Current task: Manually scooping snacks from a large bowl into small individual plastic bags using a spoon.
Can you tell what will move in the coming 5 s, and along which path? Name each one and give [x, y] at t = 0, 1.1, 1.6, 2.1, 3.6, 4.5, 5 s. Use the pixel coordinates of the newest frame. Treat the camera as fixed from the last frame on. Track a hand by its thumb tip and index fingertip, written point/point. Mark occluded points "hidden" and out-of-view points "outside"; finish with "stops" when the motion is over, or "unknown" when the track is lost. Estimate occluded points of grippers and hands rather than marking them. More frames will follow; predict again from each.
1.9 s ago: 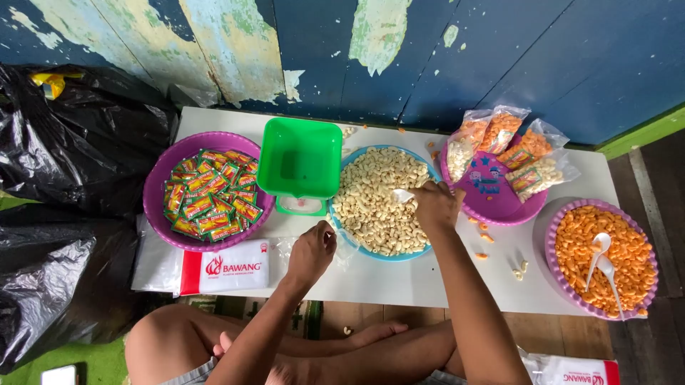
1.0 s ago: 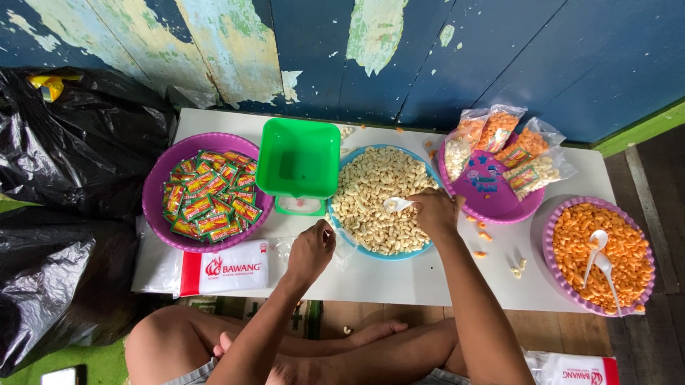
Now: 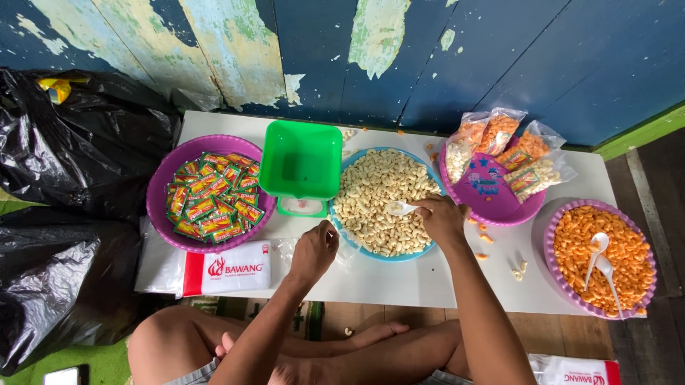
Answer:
white plastic spoon: [410, 207] [404, 211] [409, 211] [358, 238] [407, 222] [400, 218] [409, 208]
right hand: [419, 209]/[414, 207] [410, 215]/[404, 214] [418, 214]/[411, 211] [370, 244]/[360, 237] [414, 224]/[406, 222] [418, 226]/[404, 215] [421, 213]/[412, 209]

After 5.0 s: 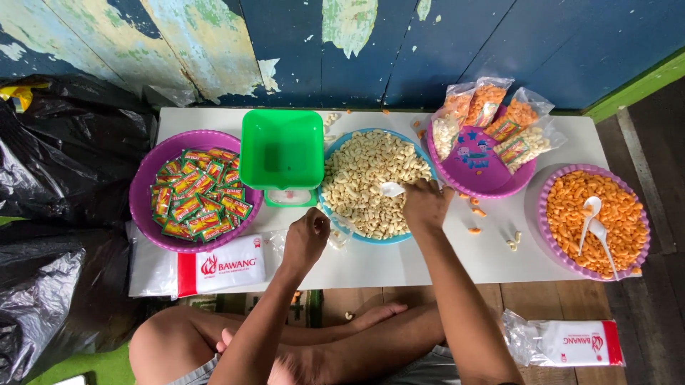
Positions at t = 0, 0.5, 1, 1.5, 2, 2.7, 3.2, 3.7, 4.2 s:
white plastic spoon: [400, 189] [403, 193] [371, 211] [407, 189] [411, 193] [411, 196] [413, 192] [401, 201] [411, 199]
right hand: [412, 193]/[404, 190] [413, 198]/[406, 195] [386, 214]/[375, 214] [420, 199]/[411, 192] [420, 193]/[415, 197] [420, 199]/[413, 196] [424, 195]/[418, 193] [408, 205]/[401, 204] [420, 203]/[415, 201]

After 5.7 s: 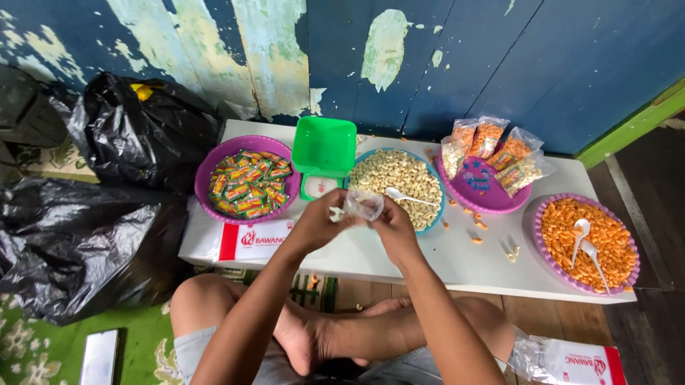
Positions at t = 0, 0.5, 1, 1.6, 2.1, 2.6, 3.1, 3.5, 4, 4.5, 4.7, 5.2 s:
white plastic spoon: [408, 198] [408, 198] [408, 198] [408, 198] [408, 198] [411, 198] [434, 205] [422, 211] [417, 211] [366, 216] [369, 214] [431, 199]
small clear plastic bag: [359, 207] [357, 205] [356, 204] [355, 227] [355, 223] [351, 224] [353, 224] [352, 226] [357, 225] stops
left hand: [361, 219]/[356, 196] [343, 202]/[342, 199] [340, 205]/[346, 186] [346, 225]/[346, 219] [348, 226]/[347, 212] [344, 216]/[345, 209] [347, 215]/[347, 210] stops
right hand: [365, 211]/[364, 204] [363, 194]/[365, 188] [366, 215]/[376, 185] [360, 234]/[359, 237] [353, 232]/[355, 219] [413, 206]/[413, 196] [445, 211]/[441, 209] [428, 215]/[424, 212] [421, 216]/[419, 212] [377, 224]/[373, 223] [384, 222]/[372, 216] [440, 201]/[435, 205]

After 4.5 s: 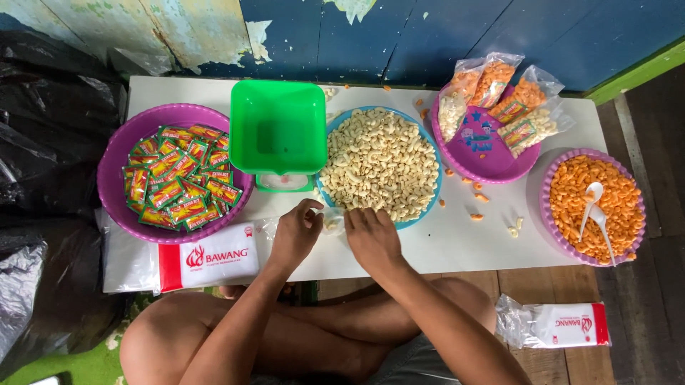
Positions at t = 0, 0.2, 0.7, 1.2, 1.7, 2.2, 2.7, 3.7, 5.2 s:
white plastic spoon: [341, 217] [345, 214] [417, 173] [400, 182] [397, 183] [369, 202] [342, 217] [397, 188] [414, 171]
right hand: [356, 224]/[350, 222] [364, 221]/[349, 213] [428, 175]/[421, 179] [408, 186]/[402, 181] [407, 187]/[400, 184] [383, 207]/[374, 209] [359, 225]/[348, 214] [407, 189]/[400, 188] [428, 177]/[419, 174]

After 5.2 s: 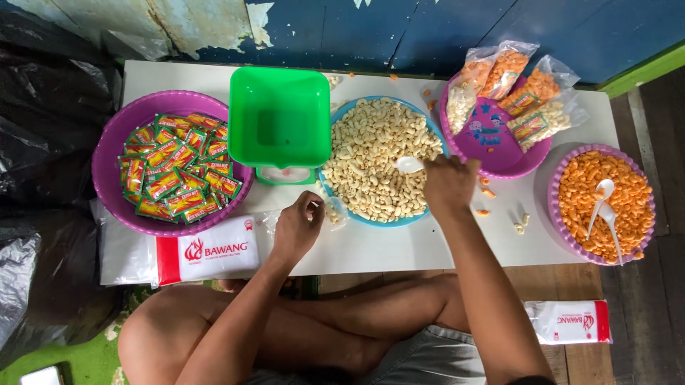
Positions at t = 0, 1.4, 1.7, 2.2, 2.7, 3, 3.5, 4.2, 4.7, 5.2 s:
white plastic spoon: [420, 165] [383, 189] [340, 209] [393, 176] [404, 174] stops
small clear plastic bag: [334, 214] [335, 216] [333, 217] [330, 215] [333, 220] [326, 224] [305, 223] [298, 226] [302, 227] [311, 226]
left hand: [321, 208]/[321, 205] [321, 209]/[323, 206] [318, 208]/[319, 204] [316, 206]/[317, 203] [312, 215]/[322, 221] [309, 223]/[311, 223] [291, 228]/[297, 225] [189, 193]/[186, 174] [257, 216]/[260, 206] [303, 219]/[300, 216]
right hand: [434, 172]/[425, 169] [397, 187]/[385, 192] [359, 218]/[347, 209] [408, 180]/[397, 175] [345, 220]/[348, 222] [333, 227]/[341, 232] [319, 222]/[316, 221] [317, 225]/[313, 222] [319, 221]/[314, 219] [320, 227]/[318, 202]

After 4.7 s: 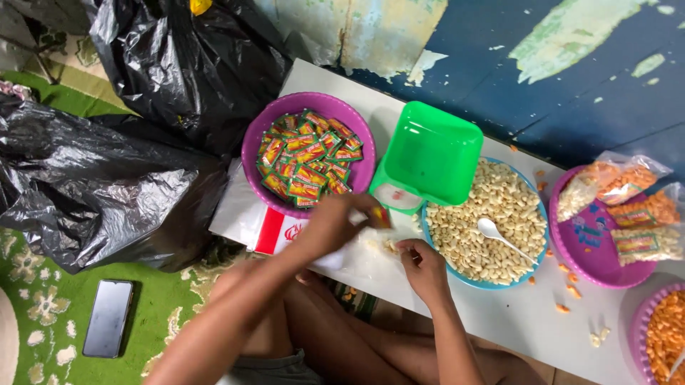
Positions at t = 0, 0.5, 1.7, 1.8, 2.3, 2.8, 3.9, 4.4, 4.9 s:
small clear plastic bag: [385, 247] [397, 250] [397, 242] [397, 242] [398, 246] [398, 244] [413, 244] [423, 248] [423, 252]
green, red and yellow sachet: [379, 217] hidden [397, 234] [397, 234] [401, 238] [400, 238] [413, 241] [422, 245] [424, 249]
left hand: [371, 224]/[379, 216] [389, 240]/[388, 237] [386, 235]/[393, 226] [386, 235]/[392, 227] [392, 230]/[398, 227] [392, 237]/[399, 226] [406, 235]/[412, 228] [412, 238]/[419, 225] [407, 243]/[413, 250]
right hand: [404, 248]/[399, 244] [405, 254]/[411, 231] [410, 245]/[405, 231] [409, 243]/[404, 230] [407, 243]/[408, 238] [412, 243]/[411, 227] [421, 241]/[423, 234] [493, 244]/[497, 238] [513, 262]/[509, 256]

